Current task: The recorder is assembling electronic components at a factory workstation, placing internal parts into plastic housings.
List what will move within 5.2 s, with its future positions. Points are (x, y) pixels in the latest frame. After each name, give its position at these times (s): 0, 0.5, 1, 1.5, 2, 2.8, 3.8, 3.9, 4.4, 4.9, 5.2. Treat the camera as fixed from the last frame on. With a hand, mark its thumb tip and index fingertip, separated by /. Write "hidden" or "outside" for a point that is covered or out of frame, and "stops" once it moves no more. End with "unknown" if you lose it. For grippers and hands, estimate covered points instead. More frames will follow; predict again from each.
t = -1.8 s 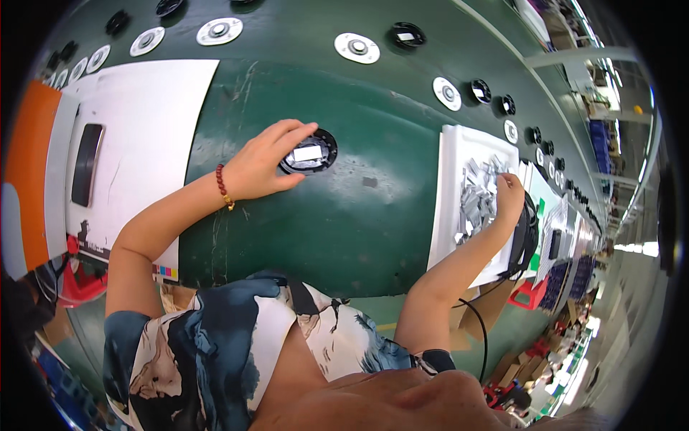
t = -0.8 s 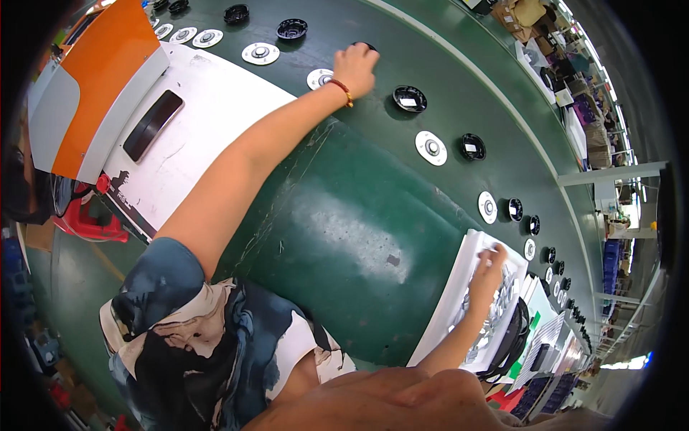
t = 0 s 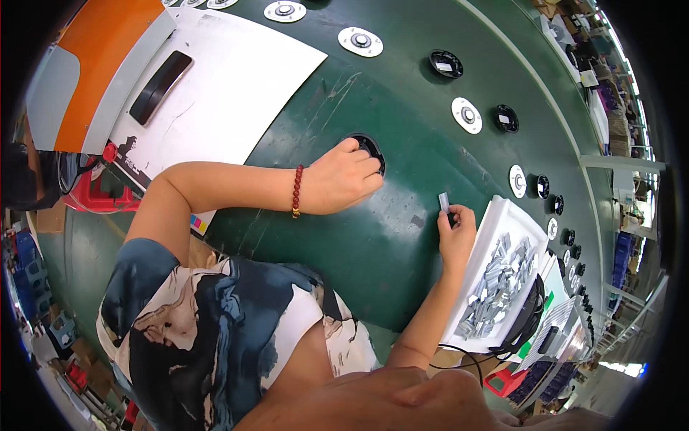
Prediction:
round black plastic housing: (364, 157) (363, 191) (368, 190) (362, 187) (366, 186) (370, 184) (374, 182) (377, 183) (394, 183) stops
small silver metal plate: (444, 201) (435, 198) (403, 198) (373, 193) (371, 190) (373, 188) (375, 187) (375, 188) (387, 183) stops
left hand: (362, 190)/(366, 181) (341, 207)/(368, 176) (359, 190)/(376, 171) (350, 208)/(359, 187) (351, 208)/(362, 192) (352, 207)/(362, 192) (357, 208)/(384, 176) (357, 207)/(390, 172) (364, 200)/(386, 186) (363, 202)/(383, 189) (367, 200)/(393, 187)
right hand: (441, 213)/(449, 210) (435, 210)/(442, 206) (405, 210)/(412, 205) (385, 207)/(393, 197) (383, 202)/(388, 191) (400, 213)/(387, 195) (440, 214)/(444, 199) (465, 221)/(470, 212) (448, 223)/(446, 205) (405, 218)/(400, 197) (424, 223)/(426, 200)

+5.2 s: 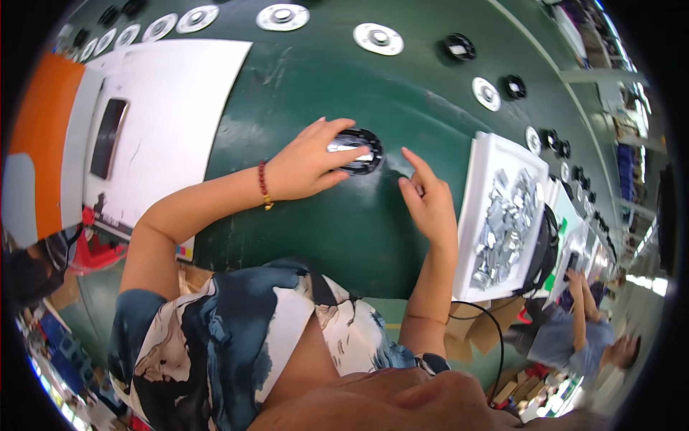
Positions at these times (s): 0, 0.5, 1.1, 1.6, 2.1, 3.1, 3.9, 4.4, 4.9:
round black plastic housing: (355, 152) (394, 91) outside (372, 10) stops
round black plastic housing: hidden outside outside outside (316, 158) (315, 172) (314, 168) (314, 171) (324, 161)
small silver metal plate: (353, 153) (391, 95) outside (372, 13) stops
small silver metal plate: hidden hidden hidden (518, 145) (398, 159) (321, 171) (320, 167) (319, 169) (324, 162)
left hand: (341, 176)/(363, 155) (359, 106)/(385, 67) (386, 14)/outside outside (322, 134)/(316, 129) (311, 188)/(309, 172) (310, 187)/(317, 170) (309, 190)/(315, 173) (312, 186)/(336, 145)
right hand: (408, 182)/(404, 158) (522, 180)/(526, 172) (523, 174)/(526, 173) (512, 161)/(518, 152) (406, 173)/(412, 161) (348, 176)/(350, 165) (360, 182)/(349, 168) (357, 183)/(346, 168) (498, 167)/(500, 164)

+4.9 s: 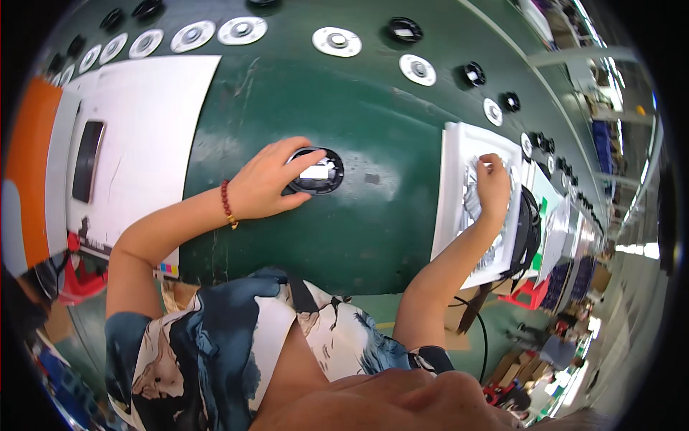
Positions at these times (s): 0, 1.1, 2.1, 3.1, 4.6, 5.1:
round black plastic housing: (315, 170) (355, 8) (399, 33) stops
round black plastic housing: outside outside (297, 83) (295, 173) (285, 170) (281, 170)
small silver metal plate: (314, 171) (353, 10) (396, 35) stops
small silver metal plate: hidden hidden (396, 138) (304, 178) (280, 171) (272, 172)
left hand: (301, 196)/(322, 155) (342, 19)/outside (302, 113)/(302, 110) (284, 187)/(282, 174) stops
right hand: (479, 164)/(481, 161) (497, 152)/(502, 157) (398, 149)/(407, 146) (331, 182)/(336, 169) (324, 190)/(319, 167) (341, 184)/(341, 159)

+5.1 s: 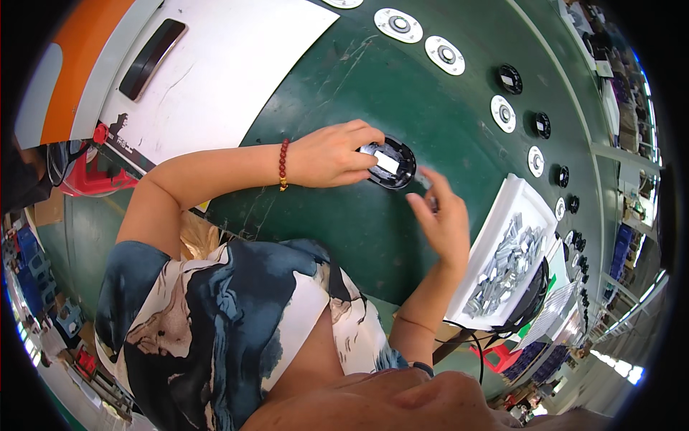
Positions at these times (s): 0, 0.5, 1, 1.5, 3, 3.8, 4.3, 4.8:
round black plastic housing: (388, 163) (400, 169) (406, 141) (437, 13) (448, 18) stops
round black plastic housing: outside outside outside outside (371, 152) stops
small silver metal plate: (386, 163) (416, 175) (412, 145) (433, 14) (446, 21) stops
small silver metal plate: hidden hidden hidden hidden (388, 162) (373, 153) stops
left hand: (360, 176)/(372, 162) (350, 178)/(378, 165) (374, 149)/(410, 120) (431, 26)/outside (344, 167)/(350, 154) (344, 169)/(356, 153) stops
right hand: (416, 195)/(424, 173) (524, 248)/(525, 245) (511, 221)/(513, 216) (513, 219)/(514, 219) (392, 175)/(403, 164) (379, 165)/(386, 153) (395, 180)/(385, 162) (422, 186)/(417, 171)

